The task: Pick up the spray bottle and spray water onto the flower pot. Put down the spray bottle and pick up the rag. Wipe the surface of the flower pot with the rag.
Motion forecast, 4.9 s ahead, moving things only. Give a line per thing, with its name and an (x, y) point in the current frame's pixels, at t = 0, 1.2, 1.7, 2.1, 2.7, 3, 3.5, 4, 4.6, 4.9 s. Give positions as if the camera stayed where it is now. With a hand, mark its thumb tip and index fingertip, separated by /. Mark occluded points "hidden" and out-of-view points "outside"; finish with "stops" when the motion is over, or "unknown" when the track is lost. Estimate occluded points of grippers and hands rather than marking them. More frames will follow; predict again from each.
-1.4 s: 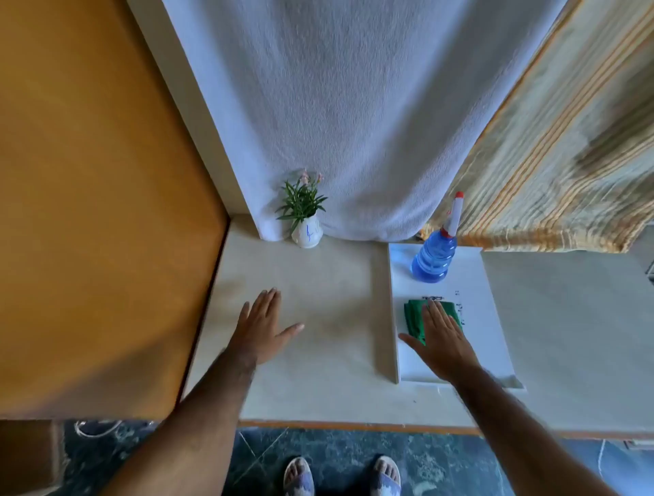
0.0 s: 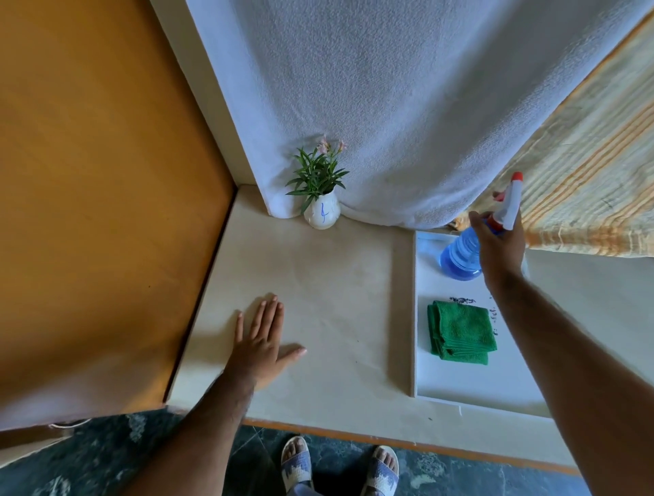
blue spray bottle: (473, 245) (363, 283) (363, 282) (368, 272) (458, 228) (462, 241) (464, 248) (473, 243) stops
folded green rag: (462, 331) (462, 331) (462, 331) (462, 331) (462, 331) (462, 331) (462, 331) (459, 329) (412, 298) (325, 243)
right hand: (474, 216)/(486, 218) (328, 245)/(340, 247) (320, 240)/(339, 250) (355, 234)/(352, 225) (462, 178)/(483, 177) (465, 197)/(487, 194) (457, 216)/(484, 209) (440, 363)/(452, 315) (434, 312)/(414, 282) (338, 246)/(324, 234)

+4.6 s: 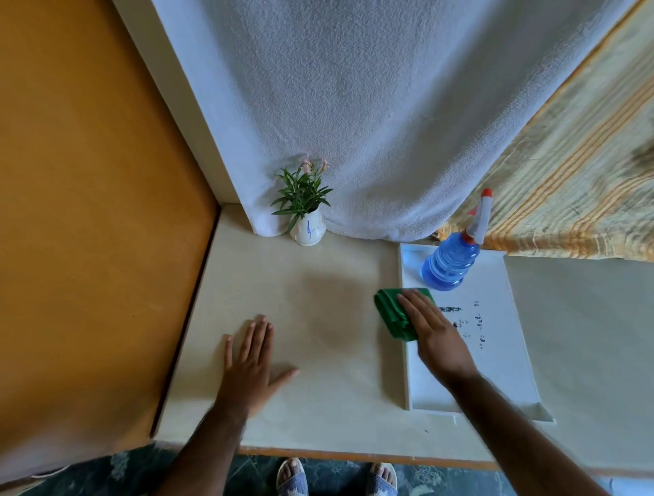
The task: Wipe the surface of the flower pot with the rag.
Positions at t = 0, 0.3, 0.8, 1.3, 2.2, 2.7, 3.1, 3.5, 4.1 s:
folded green rag: (403, 312) (312, 261) (299, 237) (295, 240) (302, 246) (300, 243) (302, 235) (310, 249) (316, 240)
right hand: (424, 324)/(403, 295) (327, 264)/(312, 252) (311, 247)/(295, 238) (305, 247)/(288, 243) (323, 255)/(297, 246) (319, 252)/(298, 243) (322, 245)/(300, 233) (331, 264)/(308, 248) (339, 258)/(318, 234)

